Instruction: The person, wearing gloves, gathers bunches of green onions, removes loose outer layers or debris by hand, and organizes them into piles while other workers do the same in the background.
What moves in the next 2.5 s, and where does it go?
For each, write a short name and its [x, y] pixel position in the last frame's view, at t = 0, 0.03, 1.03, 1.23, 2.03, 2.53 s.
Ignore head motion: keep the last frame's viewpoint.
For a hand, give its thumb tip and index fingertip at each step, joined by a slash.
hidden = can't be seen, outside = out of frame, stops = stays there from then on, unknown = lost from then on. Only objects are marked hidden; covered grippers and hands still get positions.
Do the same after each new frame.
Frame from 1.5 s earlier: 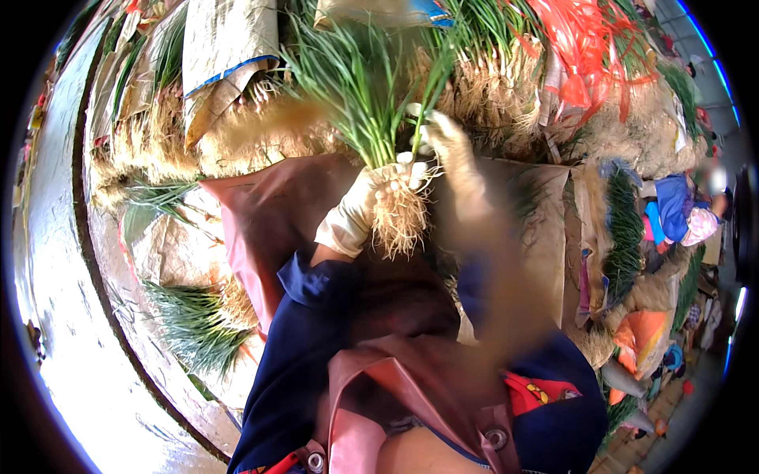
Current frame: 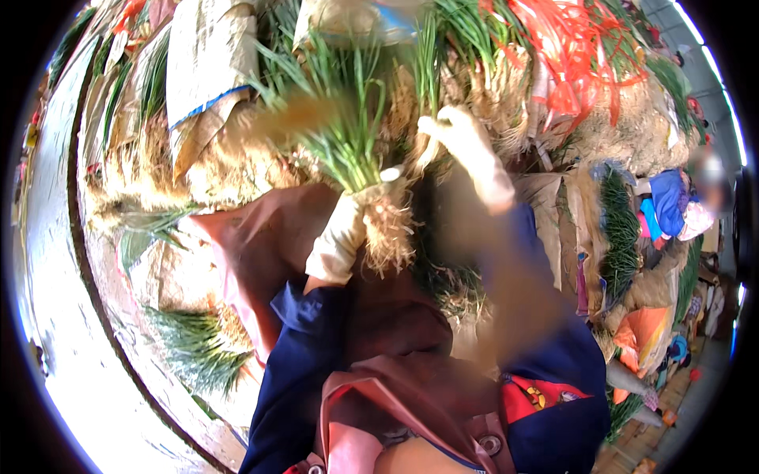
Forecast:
bunch of green onions: [356, 164] [364, 164] [360, 174] [339, 182] [356, 162] [354, 159]
left hand: [386, 187]/[394, 175] [390, 187]/[399, 177] [384, 191]/[396, 184] [350, 203]/[365, 191] [372, 177]/[387, 172] [374, 162]/[390, 148]
right hand: [421, 126]/[440, 126] [418, 135]/[432, 134] [396, 148]/[397, 148] [417, 141]/[408, 149] [427, 170]/[422, 163] [429, 186]/[409, 163]

